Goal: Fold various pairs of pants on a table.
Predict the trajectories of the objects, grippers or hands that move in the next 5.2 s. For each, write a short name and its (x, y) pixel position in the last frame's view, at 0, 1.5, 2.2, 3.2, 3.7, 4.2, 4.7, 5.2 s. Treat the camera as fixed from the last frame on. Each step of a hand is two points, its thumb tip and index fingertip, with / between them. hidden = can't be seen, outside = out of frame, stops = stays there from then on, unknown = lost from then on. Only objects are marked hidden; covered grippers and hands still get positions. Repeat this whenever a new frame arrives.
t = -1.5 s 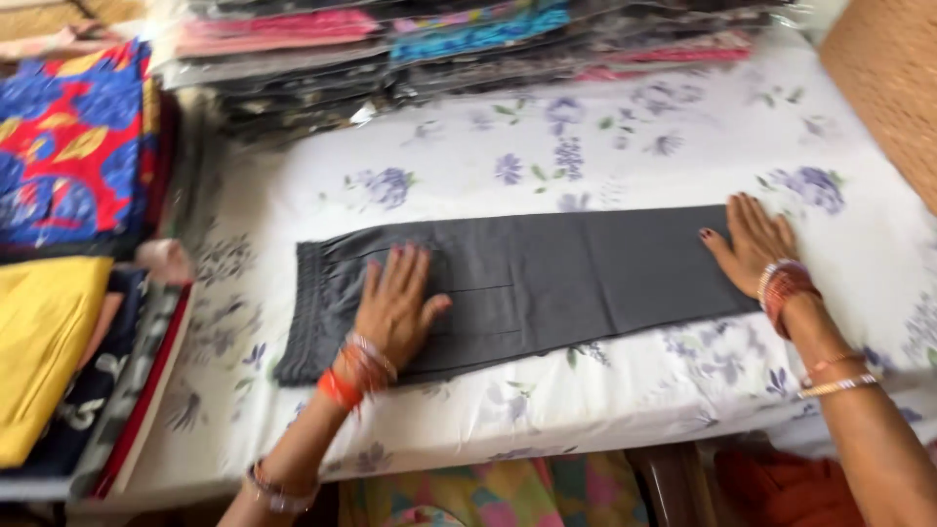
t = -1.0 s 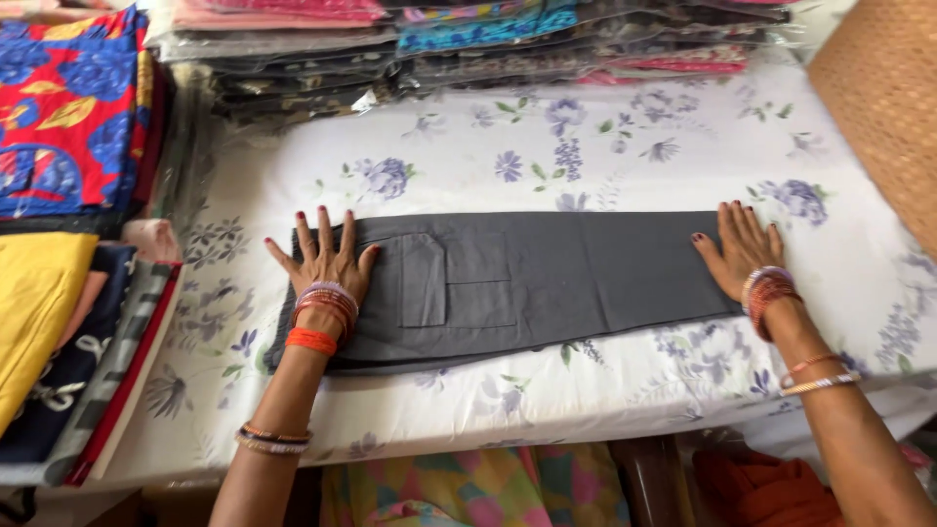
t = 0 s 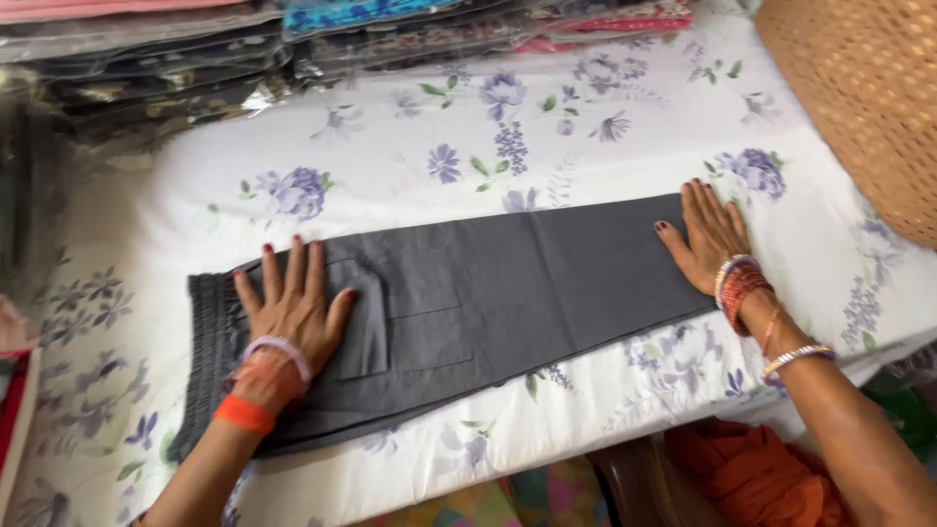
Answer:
left hand: (350, 292)/(316, 242) (279, 270)/(247, 243) (276, 260)/(238, 233) (279, 277)/(244, 250) (277, 275)/(244, 246) (329, 287)/(313, 273) (406, 273)/(379, 228) (408, 276)/(377, 230)
right hand: (665, 227)/(692, 183) (366, 383)/(323, 327) outside/(202, 501) (346, 294)/(338, 234) (375, 415)/(346, 352) (413, 485)/(374, 438) (408, 492)/(364, 446) (689, 261)/(716, 229)

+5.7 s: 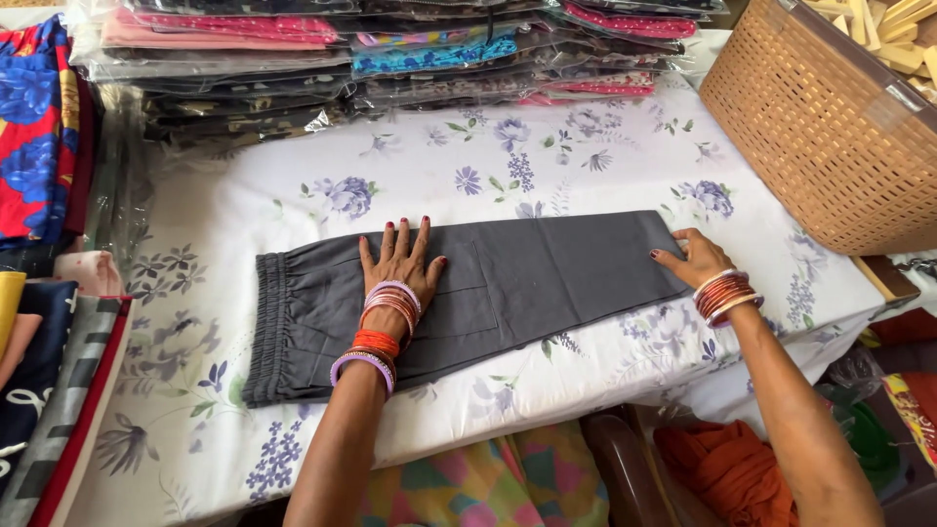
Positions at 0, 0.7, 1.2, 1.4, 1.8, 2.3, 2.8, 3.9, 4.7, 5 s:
dark grey cargo pants: (468, 293) (473, 291) (449, 295) (438, 297) (423, 298) stops
left hand: (442, 258)/(424, 216) (440, 255)/(425, 218) (441, 254)/(419, 211) (441, 250)/(411, 205) (404, 222)/(381, 197) (462, 263)/(444, 222) (476, 311)/(439, 248) (482, 309)/(462, 261) (411, 272)/(401, 240) (425, 272)/(411, 265)
right hand: (656, 254)/(680, 233) (662, 210)/(652, 201) (593, 202)/(576, 181) (546, 216)/(527, 194) (512, 245)/(494, 221) (520, 278)/(511, 226) (520, 282)/(509, 235) (497, 228)/(496, 190) (541, 292)/(546, 238) (547, 275)/(552, 230)

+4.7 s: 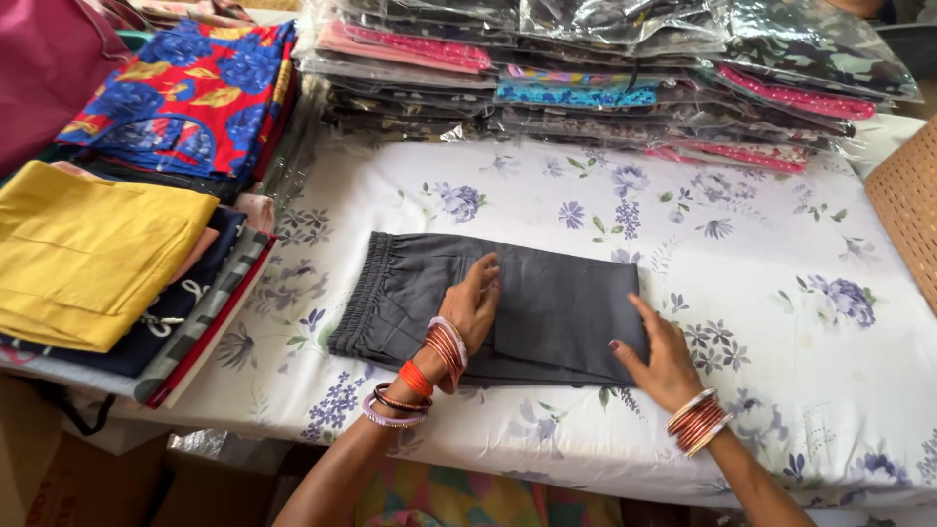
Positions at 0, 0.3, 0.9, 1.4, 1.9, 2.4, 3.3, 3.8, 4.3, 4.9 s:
dark grey cargo pants: (498, 310) (498, 310) (498, 310) (499, 315) (494, 311) (495, 312) (497, 308) (503, 313) (482, 299) (427, 305)
left hand: (495, 287)/(494, 256) (508, 291)/(497, 281) (513, 289)/(498, 258) (484, 281)/(487, 250) (478, 281)/(483, 250) (483, 285)/(490, 251) (526, 301)/(517, 264) (551, 347)/(529, 291) (542, 391)/(516, 324) (514, 423)/(486, 375)
right hand: (616, 345)/(636, 294) (626, 331)/(646, 289) (612, 316)/(632, 272) (521, 280)/(506, 257) (518, 286)/(498, 261) (530, 274)/(515, 262) (622, 303)/(640, 260) (636, 323)/(651, 289) (603, 276)/(595, 237) (400, 294)/(395, 266)

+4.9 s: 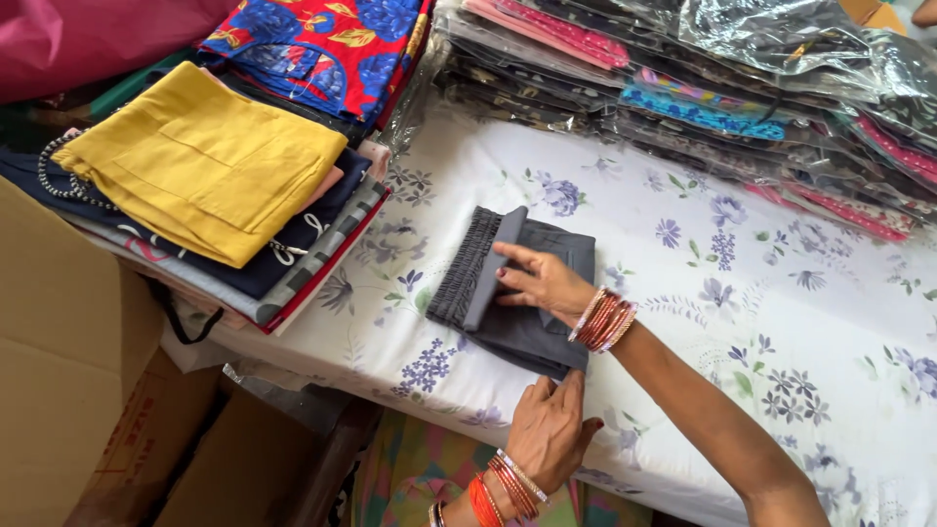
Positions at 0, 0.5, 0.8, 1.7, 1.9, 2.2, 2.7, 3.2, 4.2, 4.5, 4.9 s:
dark grey cargo pants: (520, 290) (515, 297) (515, 297) (534, 294) (530, 296) (523, 290) (462, 159) (321, 89) (247, 149) (233, 151) (233, 151)
left hand: (597, 427)/(578, 374) (499, 379)/(500, 345) (478, 256)/(456, 217) (506, 278)/(466, 238) (492, 274)/(452, 244) (484, 245)/(448, 250) (474, 101)/(451, 109) outside (208, 42)/(192, 30) (280, 113)/(229, 70) (253, 105)/(229, 101)
right hand: (505, 274)/(497, 245) (554, 259)/(557, 217) (530, 322)/(534, 260) (541, 323)/(544, 268) (577, 311)/(559, 275) (631, 252)/(625, 238) (632, 253)/(625, 241) (637, 261)/(631, 246) (634, 254)/(628, 243) (634, 259)/(629, 249) (629, 261)/(623, 251)

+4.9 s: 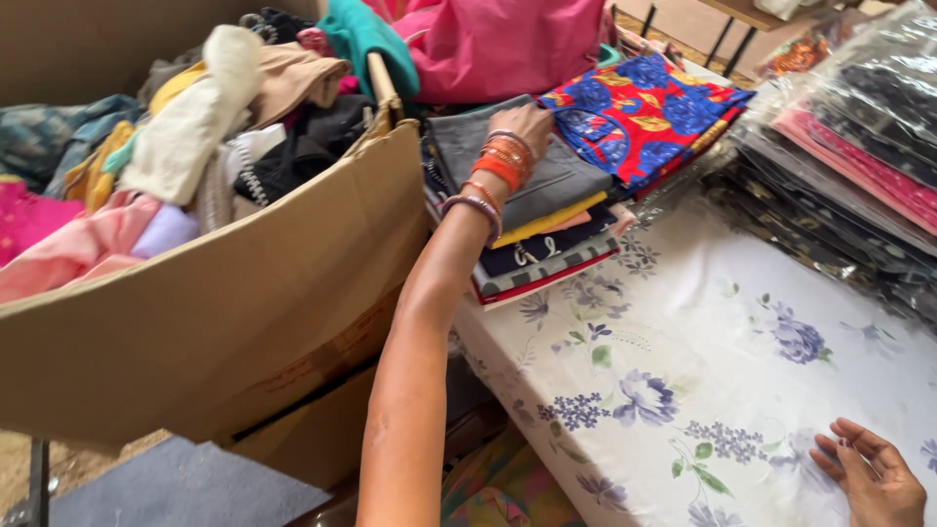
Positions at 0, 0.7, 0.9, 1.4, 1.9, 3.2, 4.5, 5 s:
cream drawstring pants: (198, 117) (196, 143) (185, 141) (229, 56) (248, 52) (335, 110) outside outside
left hand: (551, 144)/(537, 136) (247, 61)/(242, 25) (251, 78)/(250, 59) outside (375, 33)/(376, 14) (268, 143)/(242, 126) outside unknown
right hand: (844, 444)/(841, 431) (852, 445)/(852, 433) (850, 447)/(850, 435) (852, 436)/(849, 429) (848, 439)/(848, 423) (833, 453)/(827, 435) outside (901, 517)/outside

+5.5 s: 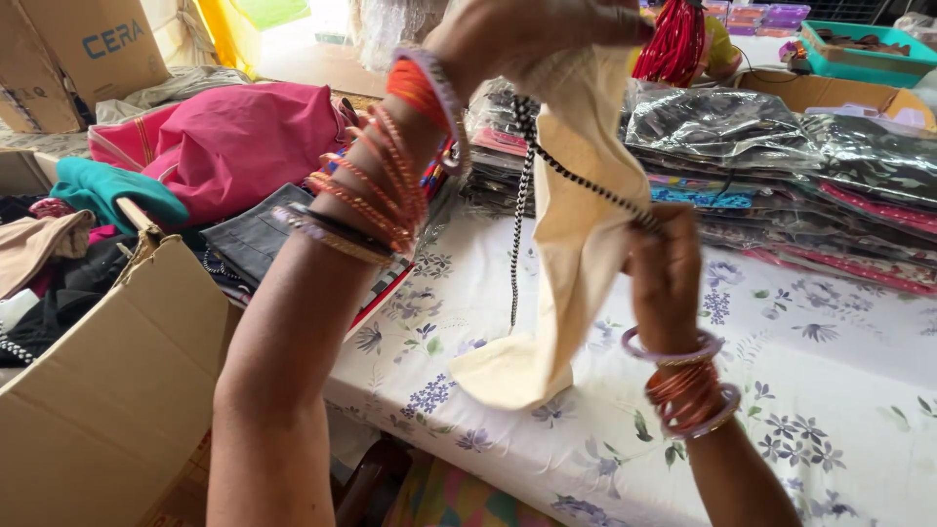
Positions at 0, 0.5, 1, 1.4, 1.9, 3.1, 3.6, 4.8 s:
cream drawstring pants: (578, 205) (674, 288) (661, 281) outside (628, 288) (638, 349) (615, 369) (623, 358)
left hand: (649, 16)/(632, 2) (673, 92)/(652, 82) (717, 163)/(745, 85) (770, 149)/(756, 137) (499, 235)/(490, 248) (488, 334)/(469, 346) (502, 308)/(479, 280) (468, 339)/(479, 338)
right hand: (630, 231)/(634, 222) (715, 249)/(774, 195) (719, 357)/(722, 339) outside (742, 283)/(771, 251) (884, 405)/(916, 390) (854, 430)/(914, 431) (866, 448)/(900, 409)

